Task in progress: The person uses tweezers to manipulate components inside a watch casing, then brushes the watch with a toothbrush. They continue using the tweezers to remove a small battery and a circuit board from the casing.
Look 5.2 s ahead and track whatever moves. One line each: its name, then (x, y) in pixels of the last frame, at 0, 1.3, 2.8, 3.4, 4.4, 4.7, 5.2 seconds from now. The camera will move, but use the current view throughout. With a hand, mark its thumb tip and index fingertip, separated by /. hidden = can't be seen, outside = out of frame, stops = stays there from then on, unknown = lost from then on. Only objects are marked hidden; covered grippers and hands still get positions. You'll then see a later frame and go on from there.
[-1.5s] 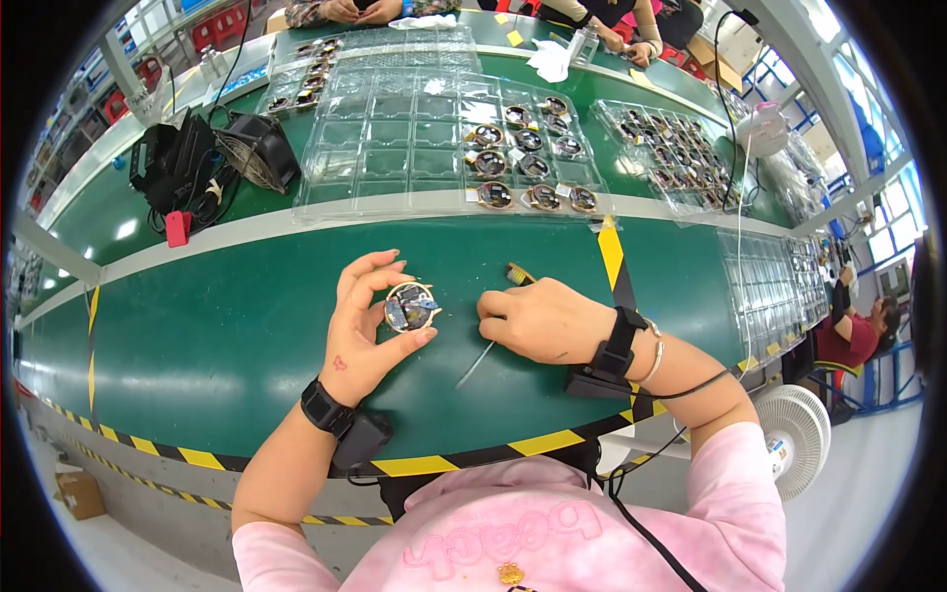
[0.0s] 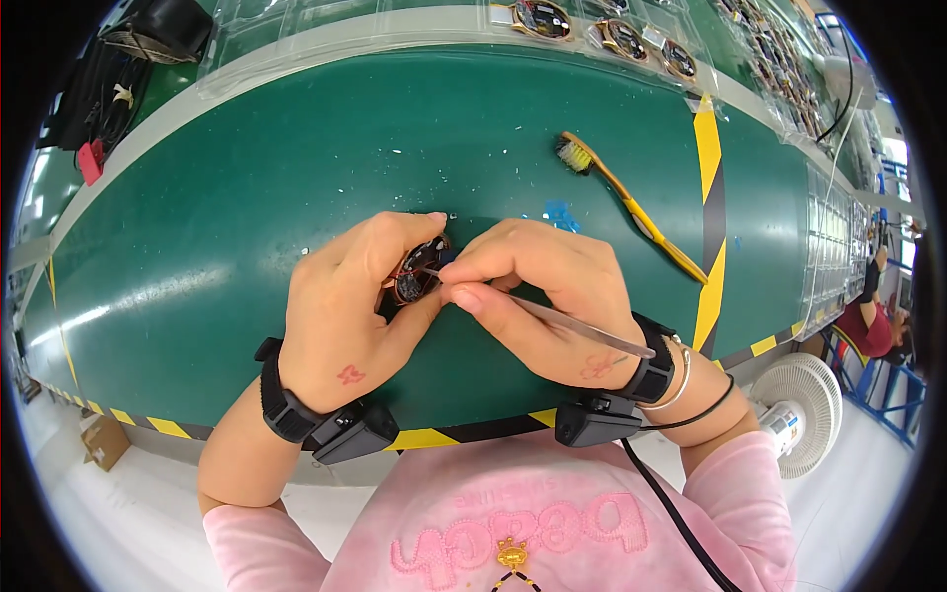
metal tweezers: (545, 314) (557, 310) (552, 276) (541, 296) (556, 291) (563, 284) (541, 305)
left hand: (438, 286)/(438, 227) (434, 287)/(442, 228) (429, 289)/(431, 233) (421, 284)/(424, 211) (420, 286)/(439, 225) stops
right hand: (462, 291)/(454, 271) (461, 281)/(460, 272) (473, 267)/(463, 251) (465, 275)/(469, 260) (462, 269)/(478, 262) (470, 270)/(482, 264) (465, 281)/(477, 276)

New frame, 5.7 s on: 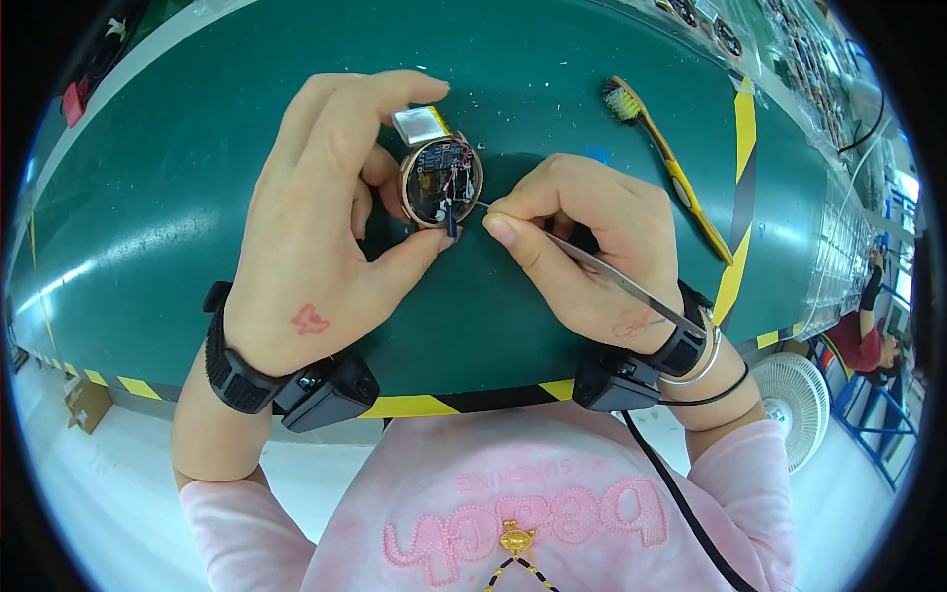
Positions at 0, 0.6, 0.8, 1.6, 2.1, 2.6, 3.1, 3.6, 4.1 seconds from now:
metal tweezers: (592, 262) (588, 265) (591, 260) (587, 256) (567, 297) (574, 271) (581, 249) stops
left hand: (419, 219)/(454, 105) (421, 218)/(481, 129) (422, 219)/(479, 130) (417, 221)/(488, 130) (417, 225)/(488, 130) (426, 223)/(485, 131) (436, 224)/(478, 131) stops
right hand: (493, 226)/(508, 220) (495, 231)/(506, 219) (502, 225)/(512, 217) (507, 232)/(514, 225) (500, 255)/(501, 240) (494, 244)/(503, 232) (502, 228)/(509, 220) (497, 237)/(507, 231) (501, 228)/(509, 223)

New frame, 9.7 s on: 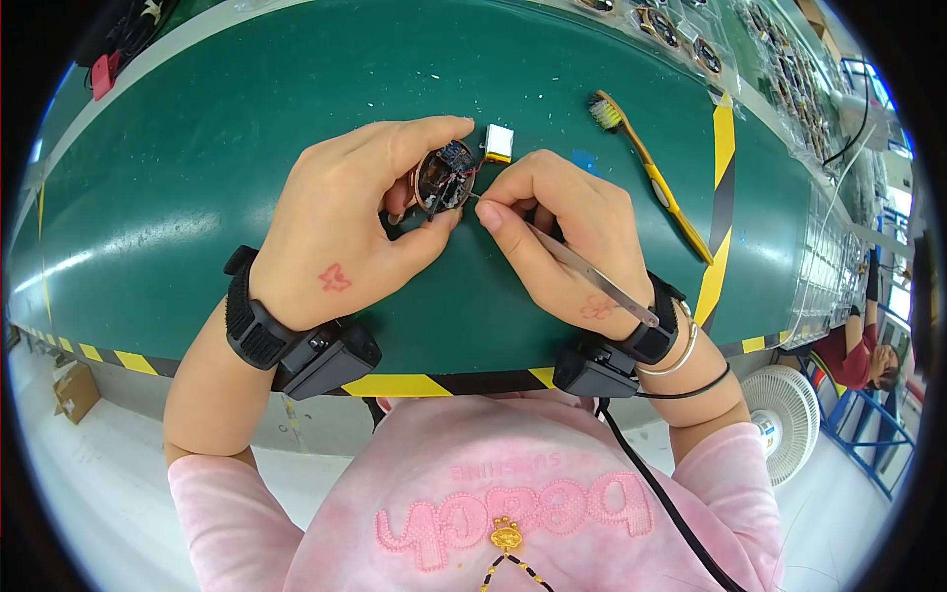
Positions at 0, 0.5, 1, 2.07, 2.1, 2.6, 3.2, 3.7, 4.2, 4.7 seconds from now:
round watch casing with electronics: (444, 178) (444, 177) (445, 182) (449, 182) (449, 182) (442, 174) (429, 178) (469, 201) (481, 227) (466, 222)
metal tweezers: (567, 256) (568, 255) (564, 261) (575, 251) (575, 252) (565, 256) (605, 210) (658, 118) (644, 127) (634, 179)
left hand: (429, 210)/(475, 126) (429, 209)/(474, 125) (431, 213)/(474, 132) (428, 215)/(480, 134) (428, 216)/(480, 135) (433, 216)/(467, 129) (451, 215)/(435, 139) (440, 247)/(457, 153) (440, 258)/(512, 182) (453, 264)/(469, 176)
right hand: (485, 210)/(497, 205) (486, 208)/(497, 203) (481, 220)/(495, 217) (493, 222)/(504, 216) (492, 223)/(503, 217) (488, 221)/(497, 218) (550, 163)/(530, 141) (645, 131)/(662, 95) (575, 144)/(579, 128) (578, 146)/(576, 132)

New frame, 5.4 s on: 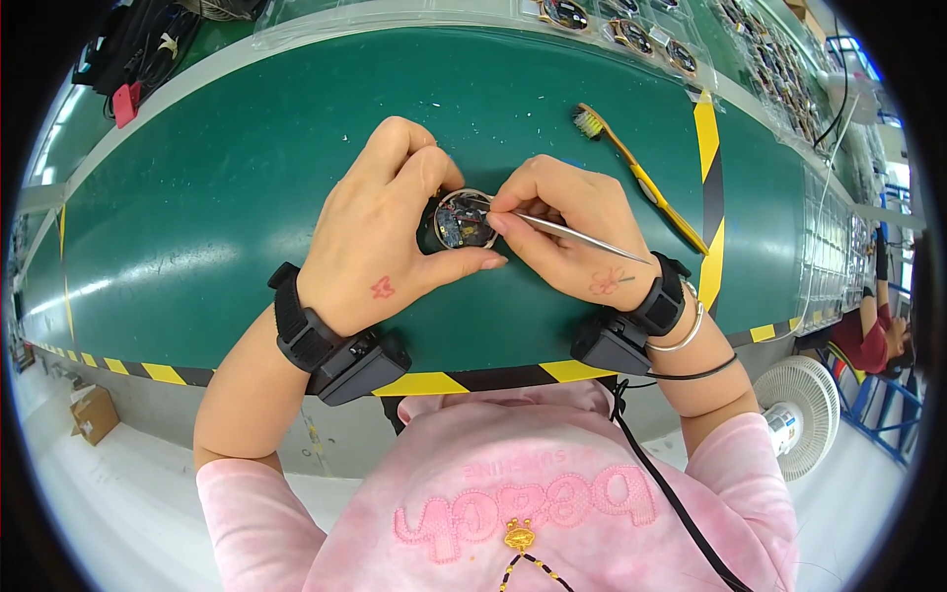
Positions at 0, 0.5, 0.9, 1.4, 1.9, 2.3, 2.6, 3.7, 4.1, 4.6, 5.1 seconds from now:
round watch casing with electronics: (465, 221) (466, 222) (468, 222) (465, 222) (462, 221) (456, 220) (463, 220) (459, 217) (463, 221) (463, 215) (446, 203)
metal tweezers: (562, 232) (563, 232) (554, 252) (541, 271) (544, 261) (538, 259) (563, 245) (566, 233) (569, 239) (605, 167) (583, 164)
left hand: (475, 257)/(452, 185) (474, 252)/(447, 196) (474, 245)/(446, 198) (463, 239)/(446, 192) (458, 240)/(442, 193) (461, 240)/(442, 191) (464, 243)/(441, 193) (461, 245)/(462, 181) (466, 260)/(478, 182) (469, 260)/(485, 184) (462, 267)/(480, 174)
right hand: (494, 222)/(505, 209) (492, 220)/(505, 209) (507, 219)/(515, 214) (496, 230)/(501, 229) (498, 230)/(502, 225) (495, 232)/(491, 228) (506, 217)/(513, 209) (504, 223)/(509, 202) (505, 227)/(507, 208) (583, 158)/(571, 134) (580, 162)/(604, 131)

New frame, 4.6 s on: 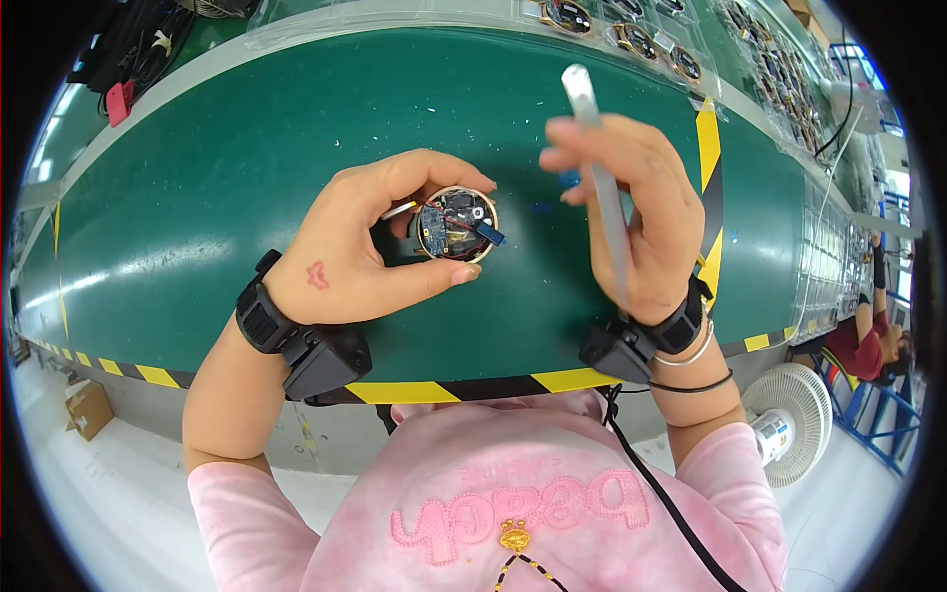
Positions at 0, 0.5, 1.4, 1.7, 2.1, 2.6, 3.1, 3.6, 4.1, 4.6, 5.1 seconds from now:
round watch casing with electronics: (456, 225) (438, 213) (432, 224) (434, 233) (435, 241) (437, 257) (434, 243) (428, 248) (430, 261) (431, 256) (423, 248)
metal tweezers: (604, 181) (580, 176) (596, 192) (609, 238) (574, 247) (573, 264) (570, 284) (573, 256) (578, 255) (563, 295) (567, 265)
left hand: (461, 271)/(479, 193) (454, 279)/(474, 183) (457, 278)/(469, 193) (463, 279)/(476, 206) (458, 283)/(479, 214) (449, 288)/(473, 231) (451, 284)/(466, 223) (444, 289)/(466, 228) (429, 289)/(467, 238) (434, 285)/(467, 233) (438, 291)/(463, 228)
right hand: (581, 169)/(569, 145) (578, 174)/(604, 143) (636, 193)/(602, 161) (553, 210)/(535, 205) (506, 229)/(509, 221) (500, 237)/(506, 232) (507, 238)/(508, 234) (504, 231)/(506, 226) (501, 237)/(506, 238) (498, 251)/(507, 251) (494, 243)/(494, 234)

